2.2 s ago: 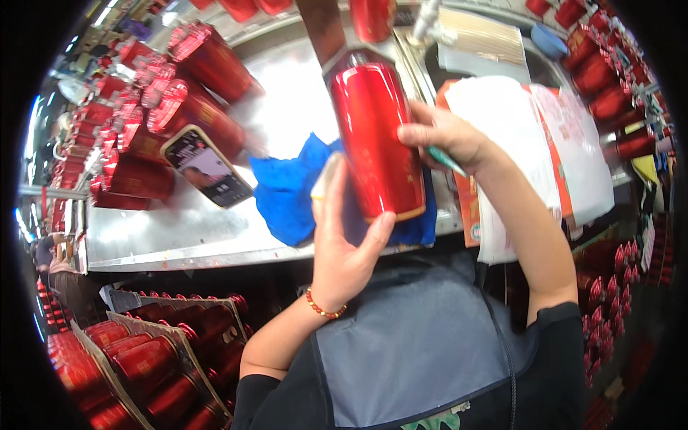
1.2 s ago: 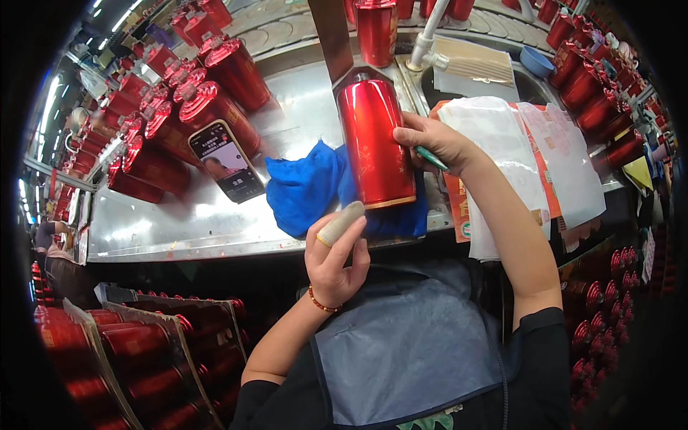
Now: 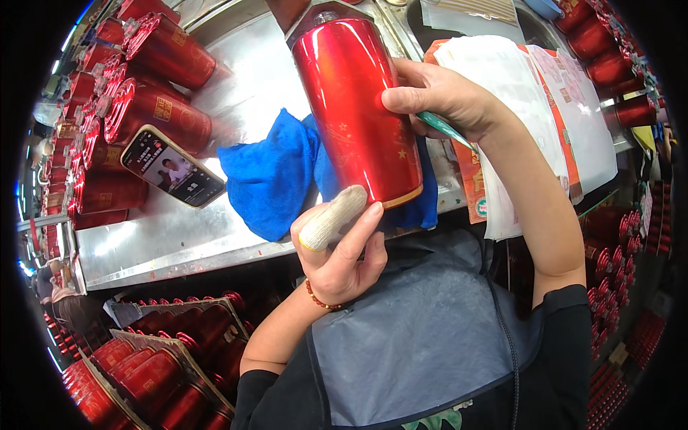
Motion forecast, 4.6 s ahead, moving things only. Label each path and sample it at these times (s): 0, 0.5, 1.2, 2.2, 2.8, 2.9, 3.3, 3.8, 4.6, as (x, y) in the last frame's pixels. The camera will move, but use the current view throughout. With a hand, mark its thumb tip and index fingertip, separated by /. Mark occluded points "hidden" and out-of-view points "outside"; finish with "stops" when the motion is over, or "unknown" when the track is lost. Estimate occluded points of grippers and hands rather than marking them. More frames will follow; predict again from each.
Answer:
green plastic squeegee: (444, 129) (444, 130) (445, 126) (454, 104) (445, 90) (448, 95) (456, 97) (448, 102) (438, 97)
left hand: (368, 231)/(379, 206) (368, 230)/(363, 196) (377, 203)/(314, 138) (381, 232)/(399, 218) (373, 232)/(392, 219) (369, 231)/(385, 218) (379, 238)/(392, 220) (392, 238)/(398, 218) (376, 237)/(384, 216)
right hand: (380, 105)/(357, 80) (379, 106)/(356, 79) (379, 102)/(357, 77) (390, 68)/(382, 72) (365, 62)/(369, 61) (373, 66)/(365, 69) (376, 83)/(368, 72) (369, 82)/(362, 68) (362, 78)/(356, 71)

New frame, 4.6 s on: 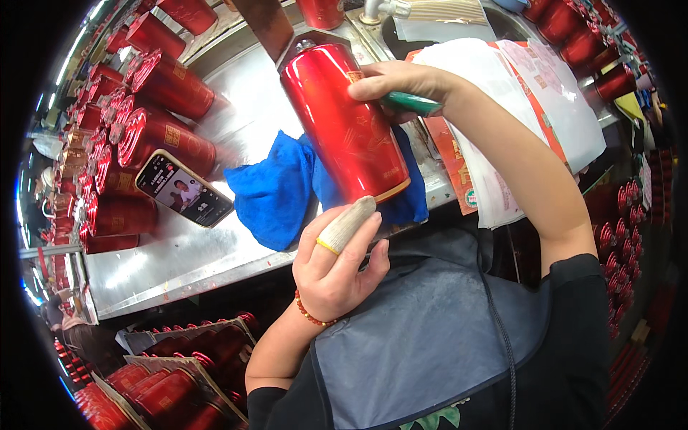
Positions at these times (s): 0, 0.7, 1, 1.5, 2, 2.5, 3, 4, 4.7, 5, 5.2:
red bottle with gold decals: (345, 121) (339, 125) (342, 125) (340, 127) (345, 124) (347, 127) (350, 123) (360, 118) (369, 118) (352, 124) (345, 124)
green plastic squeegee: (413, 103) (393, 112) (388, 122) (451, 218) (452, 229) (450, 201) (423, 100) (434, 96) (432, 98) (421, 95) (412, 107)
left hand: (373, 237)/(376, 214) (367, 242)/(372, 218) (377, 241)/(381, 217) (359, 218)/(306, 164) (366, 205)/(314, 156) (369, 205)/(317, 155) (375, 238)/(382, 217) (381, 201)/(324, 153) (365, 231)/(343, 195) (375, 242)/(384, 218) (377, 236)/(389, 217)
right hand: (341, 96)/(339, 92) (320, 107)/(338, 75) (315, 123)/(323, 88) (391, 178)/(391, 107) (395, 192)/(390, 118) (388, 164)/(381, 114) (349, 75)/(356, 90) (370, 65)/(376, 89) (374, 66)/(369, 90) (349, 74)/(346, 81) (329, 88)/(341, 74)

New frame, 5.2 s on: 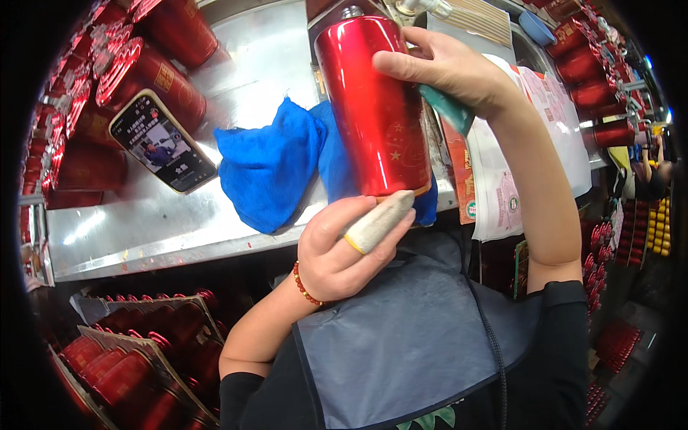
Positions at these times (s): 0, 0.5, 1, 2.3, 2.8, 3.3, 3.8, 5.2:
red bottle with gold decals: (374, 105) (375, 102) (374, 104) (376, 104) (374, 103) (373, 101) (375, 105) (605, 364)
green plastic squeegee: (446, 109) (458, 90) (445, 98) (458, 88) (441, 100) (467, 102) (435, 105) (592, 400)
left hand: (376, 231)/(400, 214) (375, 226)/(391, 212) (378, 228)/(390, 214) (370, 221)/(388, 211) (382, 224)/(403, 212) (379, 182)/(394, 127) (376, 222)/(401, 211) (460, 338)/(494, 256)
right hand: (376, 63)/(374, 53) (389, 66)/(378, 59) (378, 72)/(370, 68) (404, 55)/(379, 71) (380, 72)/(370, 66) (418, 52)/(405, 57) (373, 65)/(360, 58) (620, 382)/(613, 391)

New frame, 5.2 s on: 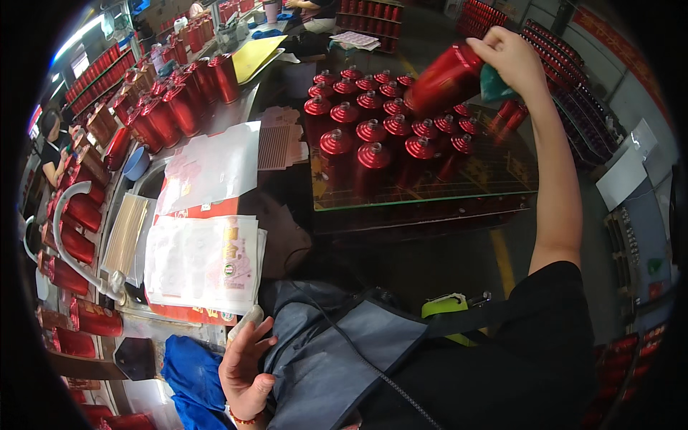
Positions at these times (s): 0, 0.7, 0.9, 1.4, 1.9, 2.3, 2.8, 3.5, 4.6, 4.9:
red bottle with gold decals: (444, 80) (488, 162) hidden hidden hidden hidden hidden hidden hidden hidden
green plastic squeegee: (495, 85) (495, 151) (489, 143) (319, 65) (100, 117) (107, 130) (115, 144) (100, 236) (213, 206) (292, 194)
glossy red bottle: hidden hidden hidden (57, 258) (57, 258) (57, 258) (60, 213) (154, 291) (207, 365) (208, 376)
clear decal with gold characters: (231, 258) (231, 258) (231, 258) (231, 258) (231, 258) (231, 258) (231, 258) (231, 258) (231, 258) (261, 244)
left hand: (268, 381)/(245, 319) (254, 354)/(243, 318) (261, 356)/(243, 319) (213, 379)/(201, 363) (228, 398)/(205, 398) (258, 392)/(231, 398) (245, 395)/(223, 398) (171, 316)/(92, 309) (183, 372)/(159, 380) (175, 380)/(160, 383)
right hand: (468, 43)/(484, 49) (494, 135)/(503, 136) (481, 126)/(493, 128) (277, 36)/(278, 35) (84, 134)/(90, 125) (83, 184)/(72, 177) (96, 145)/(100, 137) (90, 289)/(93, 283) (187, 232)/(187, 226) (258, 207)/(270, 196)

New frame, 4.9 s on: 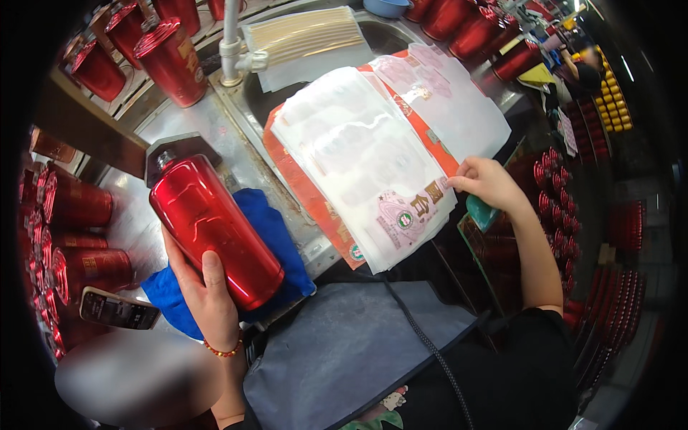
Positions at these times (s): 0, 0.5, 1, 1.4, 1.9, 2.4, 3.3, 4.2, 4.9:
green plastic squeegee: (480, 212) (464, 228) (452, 246) (394, 60) (348, 68) (361, 110) (269, 200) (265, 195) (264, 196)
glossy red bottle: (217, 231) (219, 226) (233, 225) (241, 223) (252, 224) (249, 217) (253, 212) (249, 217) (246, 218)
clear decal with gold characters: (415, 206) (418, 206) (410, 208) (347, 66) (305, 77) (181, 147) (211, 239) (210, 235) (210, 233)
left hand: (204, 248)/(169, 216) (205, 247)/(169, 215) (219, 250)/(174, 216) (234, 248)/(176, 215) (242, 250)/(180, 216) (235, 238)/(184, 198) (267, 261)/(177, 223) (232, 238)/(174, 212) (229, 232)/(174, 206)
right hand: (448, 182)/(460, 184) (444, 190)/(451, 193) (446, 195)/(439, 180) (351, 32)/(343, 34) (326, 57)/(325, 56) (296, 56)/(285, 55) (200, 186)/(193, 184) (188, 191)/(197, 173) (187, 187)/(191, 175)

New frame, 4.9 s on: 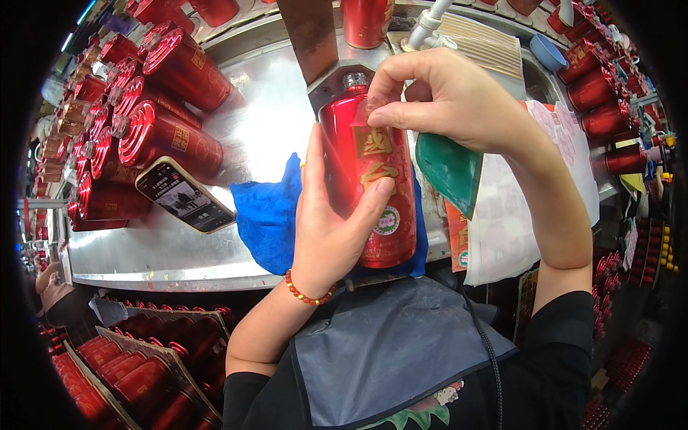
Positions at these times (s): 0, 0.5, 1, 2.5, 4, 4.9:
green plastic squeegee: (449, 172) (443, 164) (439, 167) (438, 171) (416, 57) (424, 66)
left hand: (387, 183)/(323, 128) (360, 163)/(310, 115) (350, 139)/(323, 97) (352, 114)/(342, 93) (375, 173)/(318, 108) (365, 164)/(318, 105)
right hand: (376, 120)/(380, 111) (379, 96)/(383, 78) (383, 101)/(377, 72) (378, 112)/(373, 91) (409, 63)/(401, 40) (412, 65)/(409, 47)

